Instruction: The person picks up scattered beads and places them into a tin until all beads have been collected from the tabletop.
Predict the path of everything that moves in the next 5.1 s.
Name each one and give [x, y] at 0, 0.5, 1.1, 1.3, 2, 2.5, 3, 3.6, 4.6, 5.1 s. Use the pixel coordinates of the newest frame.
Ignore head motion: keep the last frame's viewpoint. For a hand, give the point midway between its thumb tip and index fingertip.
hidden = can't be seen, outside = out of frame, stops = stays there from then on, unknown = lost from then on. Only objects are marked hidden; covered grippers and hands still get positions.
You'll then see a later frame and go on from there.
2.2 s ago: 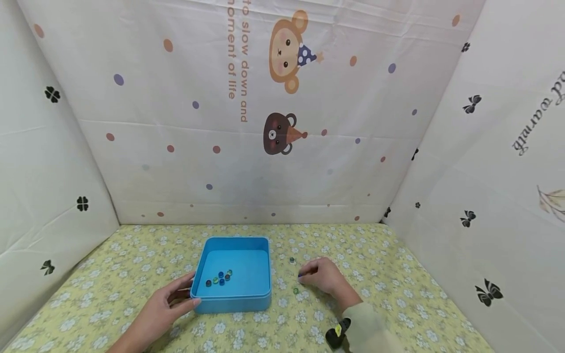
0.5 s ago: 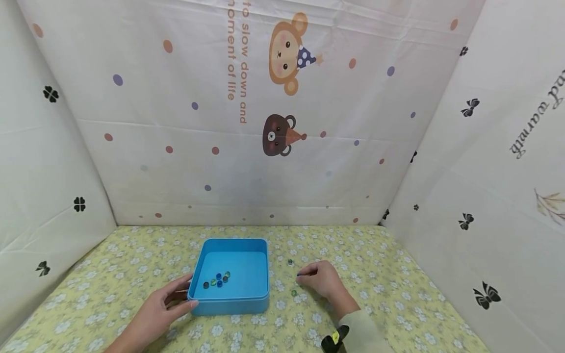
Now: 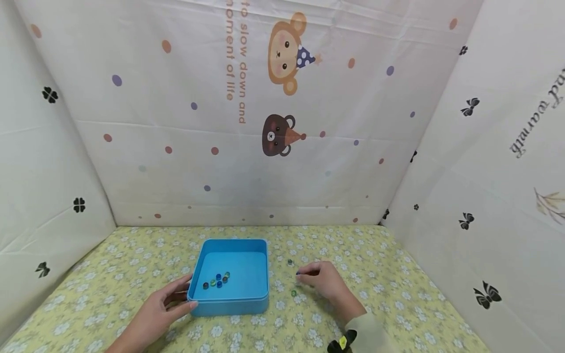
blue glass bead: [298, 274] [288, 273] [274, 267] [268, 266] [255, 263] [246, 264] [241, 263] [235, 263] [232, 270] [234, 274]
right hand: [298, 279] [288, 276] [273, 272] [268, 270] [253, 267] [243, 268] [239, 268] [233, 269] [231, 273] [232, 277]

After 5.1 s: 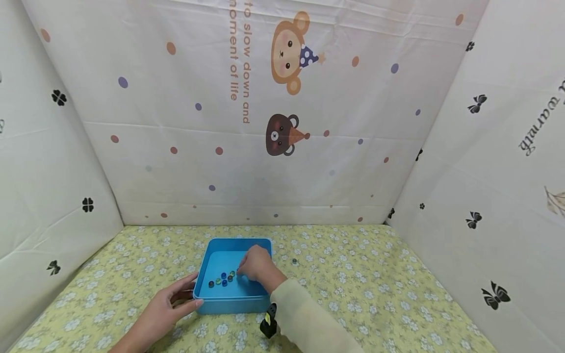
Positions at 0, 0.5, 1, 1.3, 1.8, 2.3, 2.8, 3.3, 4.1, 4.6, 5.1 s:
right hand: [237, 276] [239, 266] [245, 262] [251, 260] [260, 259] [270, 258] [281, 259] [290, 265] [297, 277] [299, 287] [298, 296]

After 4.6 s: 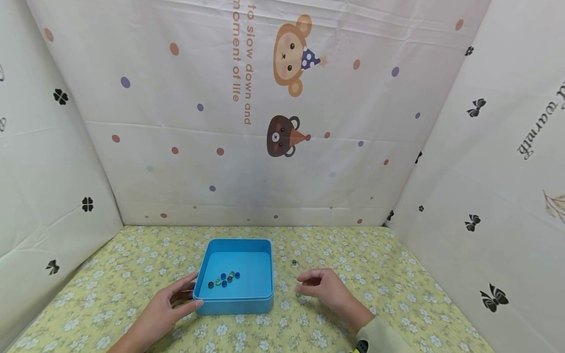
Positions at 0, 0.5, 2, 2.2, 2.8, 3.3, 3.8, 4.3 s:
green glass bead: [298, 294] [298, 293] [298, 292] [298, 290] [295, 284] [285, 274] [278, 265] [267, 258]
right hand: [299, 288] [298, 297] [298, 299] [299, 297] [295, 290] [285, 278] [277, 269] [266, 262]

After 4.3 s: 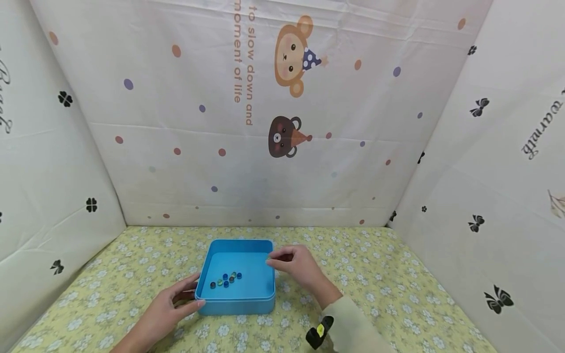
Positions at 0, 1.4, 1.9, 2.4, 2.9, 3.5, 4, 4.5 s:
green glass bead: [268, 259] [241, 254] [234, 255] [233, 259] [233, 265] [233, 270] stops
right hand: [268, 263] [240, 258] [233, 259] [232, 262] [232, 267] [232, 268] [232, 264] [242, 256]

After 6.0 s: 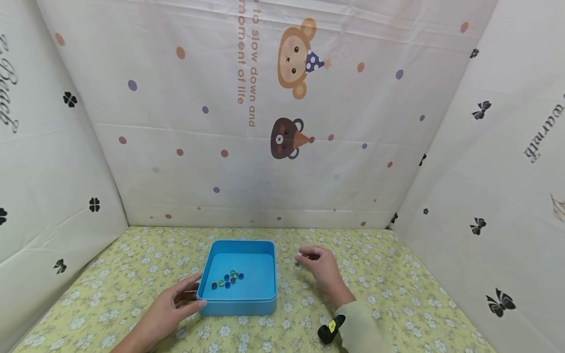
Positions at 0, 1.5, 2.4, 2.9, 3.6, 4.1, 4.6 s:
dark teal glass bead: [298, 264] [297, 265] [297, 265] [297, 263] [294, 268] [286, 270] [273, 263]
right hand: [299, 257] [298, 270] [297, 270] [298, 268] [294, 272] [285, 273] [271, 267]

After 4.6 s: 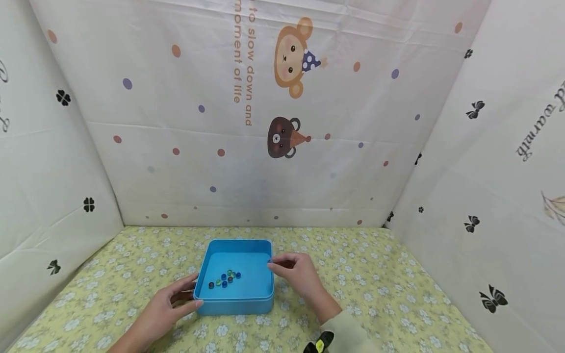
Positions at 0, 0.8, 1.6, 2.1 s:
dark teal glass bead: [270, 262] [245, 253] [236, 254] hidden
right hand: [269, 266] [243, 258] [234, 261] unknown

